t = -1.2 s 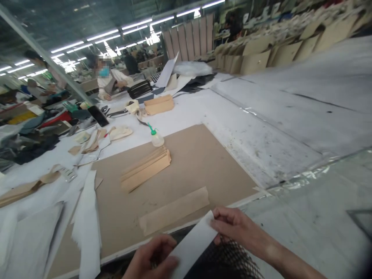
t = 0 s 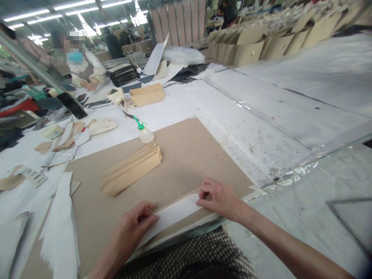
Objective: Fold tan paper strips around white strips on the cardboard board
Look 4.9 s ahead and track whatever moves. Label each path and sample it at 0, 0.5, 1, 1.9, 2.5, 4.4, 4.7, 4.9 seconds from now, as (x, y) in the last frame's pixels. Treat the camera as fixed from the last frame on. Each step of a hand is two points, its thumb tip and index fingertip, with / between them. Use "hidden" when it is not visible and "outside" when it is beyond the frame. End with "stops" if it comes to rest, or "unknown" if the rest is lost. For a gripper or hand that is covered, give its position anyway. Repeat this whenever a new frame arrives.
left hand: (155, 215)/(153, 211) (135, 227)/(134, 212) (135, 229)/(133, 213) (135, 229)/(134, 215) (140, 239)/(154, 228) unknown
right hand: (200, 201)/(203, 201) (195, 200)/(202, 199) (193, 200)/(202, 198) (197, 199)/(203, 201) (200, 199)/(189, 204) (203, 213)/(204, 187) (212, 204)/(206, 193) (209, 202)/(203, 192)

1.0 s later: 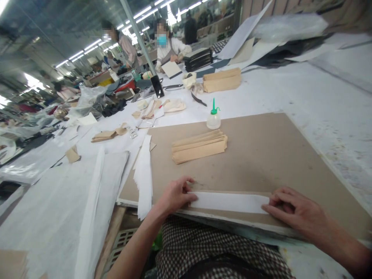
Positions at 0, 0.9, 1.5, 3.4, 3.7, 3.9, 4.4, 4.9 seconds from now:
tan paper strip: (228, 192) (228, 192) (228, 192) (228, 192) (228, 192) (228, 192) (228, 201) (231, 201)
white strip: (228, 202) (229, 203) (232, 202) (235, 204) stops
left hand: (196, 197)/(194, 185) (195, 197)/(193, 186) (199, 207)/(211, 206) unknown
right hand: (262, 205)/(272, 209) (269, 206)/(276, 212) (275, 208)/(258, 206) (276, 224)/(290, 197) (291, 221)/(284, 206) (286, 217)/(279, 203) (280, 207)/(273, 192) (277, 190)/(274, 195)

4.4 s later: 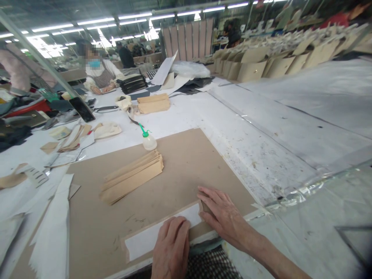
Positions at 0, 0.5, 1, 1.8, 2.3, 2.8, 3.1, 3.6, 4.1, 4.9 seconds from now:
left hand: (184, 233)/(191, 224) (185, 233)/(191, 225) (193, 233)/(198, 219) (193, 233)/(197, 221) (192, 232)/(198, 221) (192, 232)/(198, 222) (193, 232)/(198, 220) (192, 233)/(198, 220) (192, 235)/(198, 219) (197, 244)/(199, 226)
right hand: (203, 211)/(197, 199) (196, 199)/(198, 202) (205, 214)/(200, 207) (212, 222)/(203, 213) (215, 220)/(209, 216) (213, 223)/(202, 217) (214, 223)/(201, 218) (214, 222)/(199, 216) (211, 220)/(198, 215) (209, 218)/(196, 211)

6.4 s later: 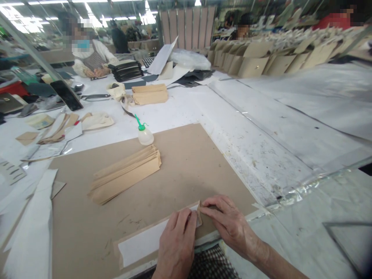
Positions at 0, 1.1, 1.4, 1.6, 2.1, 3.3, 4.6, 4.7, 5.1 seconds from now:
tan paper strip: (158, 234) (158, 234) (158, 235) (158, 235) (158, 235) (163, 225) stops
white strip: (158, 236) (158, 236) (158, 237) (158, 237) (158, 238) (164, 229) stops
left hand: (189, 225)/(197, 214) (188, 225)/(197, 213) (189, 225)/(197, 218) (189, 225)/(196, 218) (190, 225)/(197, 218) (129, 248)/(122, 251) outside/(117, 265) outside/(118, 264) outside/(121, 259)
right hand: (214, 213)/(200, 211) (207, 209)/(198, 208) (213, 213)/(201, 211) (211, 214)/(198, 213) (211, 213)/(199, 209) (153, 257)/(140, 256) (142, 261)/(119, 271) (142, 260)/(120, 270) (142, 264)/(118, 270)

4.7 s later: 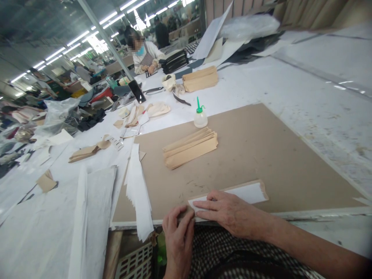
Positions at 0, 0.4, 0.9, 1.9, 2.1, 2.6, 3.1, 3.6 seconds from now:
left hand: (188, 221)/(193, 212) (188, 221)/(195, 210) (189, 225)/(199, 217) (184, 210)/(188, 206) (187, 206)/(187, 203) (186, 206)/(189, 201) (188, 208)/(190, 201) (188, 210)/(192, 205)
right hand: (214, 215)/(198, 216) (214, 218)/(196, 215) (214, 219)/(199, 213) (206, 216)/(195, 207) stops

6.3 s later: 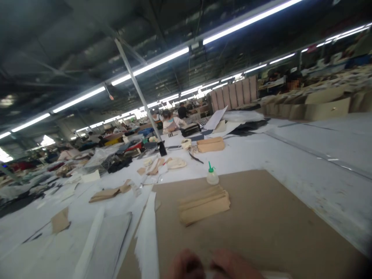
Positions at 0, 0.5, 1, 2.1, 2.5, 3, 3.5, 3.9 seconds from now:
tan paper strip: hidden outside (236, 277) outside outside outside stops

